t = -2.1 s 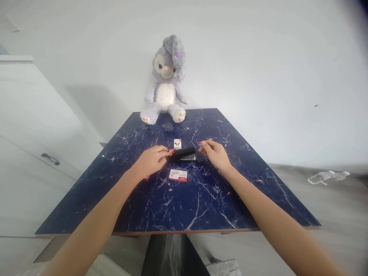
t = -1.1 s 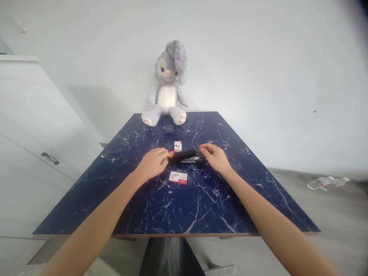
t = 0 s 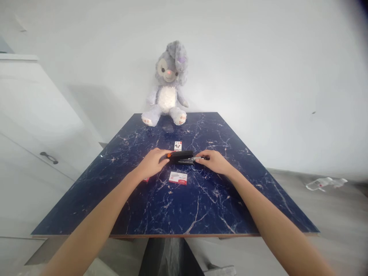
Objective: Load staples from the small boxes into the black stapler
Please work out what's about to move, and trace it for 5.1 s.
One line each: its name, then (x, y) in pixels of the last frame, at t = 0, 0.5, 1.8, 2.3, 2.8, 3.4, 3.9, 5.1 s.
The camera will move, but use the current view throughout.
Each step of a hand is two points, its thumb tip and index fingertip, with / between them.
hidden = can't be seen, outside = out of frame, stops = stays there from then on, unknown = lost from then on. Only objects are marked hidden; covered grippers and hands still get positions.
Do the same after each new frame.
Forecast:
right hand: (198, 159)/(196, 159) (198, 160)/(196, 159) (208, 156)/(204, 155) (206, 156)/(204, 155) (205, 156)/(203, 156) (203, 159)/(200, 156) (198, 164)/(193, 153) (199, 163)/(192, 152)

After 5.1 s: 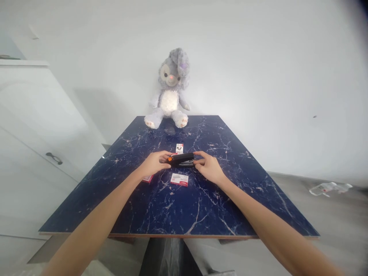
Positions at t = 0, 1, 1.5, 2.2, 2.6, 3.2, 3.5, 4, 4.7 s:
black stapler with orange button: (182, 159) (181, 159) (191, 163) stops
red and white staple box: (179, 179) (179, 179) (179, 179) (179, 179) (193, 192) (181, 170) (182, 170) stops
red and white staple box: (148, 179) (148, 179) (162, 176) (181, 170) (182, 179) stops
red and white staple box: hidden hidden (178, 155) (178, 155) (178, 155) (178, 155) (178, 155) (179, 156) (180, 165)
left hand: (171, 166)/(174, 155) (172, 168)/(175, 157) (176, 167)/(179, 160) (184, 178)/(187, 161) (199, 196)/(189, 184) (181, 179)/(183, 172) (184, 179)/(186, 168) (175, 161)/(179, 156) (178, 173)/(182, 159)

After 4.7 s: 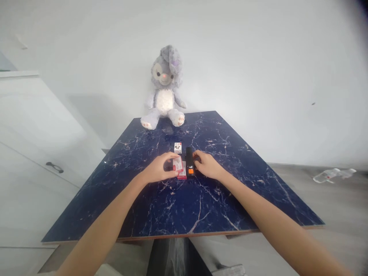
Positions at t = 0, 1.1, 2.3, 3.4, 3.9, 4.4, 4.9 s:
black stapler with orange button: (190, 162) (190, 161) (235, 137) (232, 135) (232, 141) stops
red and white staple box: (182, 172) (182, 172) (229, 148) (223, 144) (227, 146) stops
red and white staple box: (182, 178) (182, 178) (229, 152) (224, 147) (227, 151) stops
red and white staple box: (178, 164) (182, 165) (228, 143) (222, 141) (225, 142) stops
small white box with black print: (178, 147) (182, 155) (223, 138) (220, 138) stops
left hand: (177, 172)/(180, 158) (181, 162)/(184, 151) (223, 153)/(221, 134) (177, 162)/(180, 155) (179, 165)/(180, 154) (180, 167)/(181, 157) (179, 167)/(181, 157)
right hand: (197, 162)/(192, 160) (197, 161)/(192, 160) (241, 132)/(239, 131) (221, 146)/(225, 137) (186, 168)/(183, 154) (183, 174)/(180, 158) (183, 174)/(180, 158)

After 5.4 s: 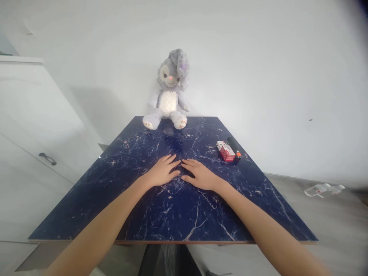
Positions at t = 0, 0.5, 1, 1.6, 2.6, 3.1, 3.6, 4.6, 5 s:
black stapler with orange button: (234, 149) (234, 149) (233, 145) (207, 146) (146, 151) stops
red and white staple box: (228, 154) (228, 154) (225, 155) (200, 156) (135, 152) (135, 152) (132, 149) stops
red and white staple box: (228, 159) (228, 159) (226, 160) (201, 161) hidden hidden (135, 154) stops
red and white staple box: (227, 150) (227, 150) (224, 150) (199, 151) (137, 148) (137, 147) (128, 142) (167, 159) (171, 164)
small white box with black print: (221, 145) (221, 145) (220, 144) (196, 145) (144, 143) stops
left hand: (179, 172)/(181, 162) (179, 172)/(181, 162) (161, 151)/(163, 149) (165, 156)/(166, 151) (137, 154)/(135, 145) (136, 152)/(135, 149) (127, 144)/(127, 140) (161, 161)/(165, 155) (165, 165)/(167, 161)
right hand: (183, 178)/(180, 164) (183, 178)/(180, 165) (227, 146)/(237, 144) (204, 149)/(207, 146) (159, 146)/(158, 138) (163, 144)/(159, 145) (167, 144)/(166, 141) (178, 161)/(178, 156) (176, 159)/(178, 156)

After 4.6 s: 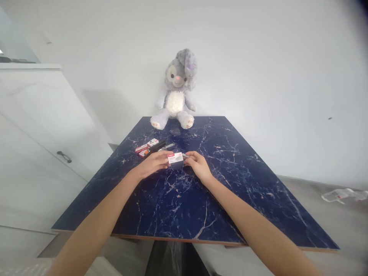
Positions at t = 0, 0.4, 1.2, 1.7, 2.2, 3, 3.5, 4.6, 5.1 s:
right hand: (186, 160)/(186, 155) (184, 158)/(186, 155) (185, 156)/(188, 154) (187, 153)/(189, 153) (191, 152)/(194, 151) (189, 154)/(190, 150) (191, 152)/(191, 152) stops

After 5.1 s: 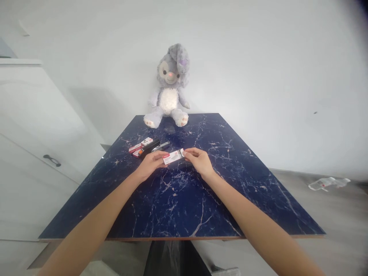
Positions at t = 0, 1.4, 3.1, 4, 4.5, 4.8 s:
red and white staple box: (173, 157) (174, 164) (128, 161) hidden hidden hidden
left hand: (167, 158)/(169, 155) (169, 172)/(172, 150) (118, 146)/(123, 145) (145, 156)/(145, 144) stops
right hand: (184, 152)/(183, 152) (180, 158)/(178, 156) (168, 149)/(169, 138) (167, 150)/(168, 139) stops

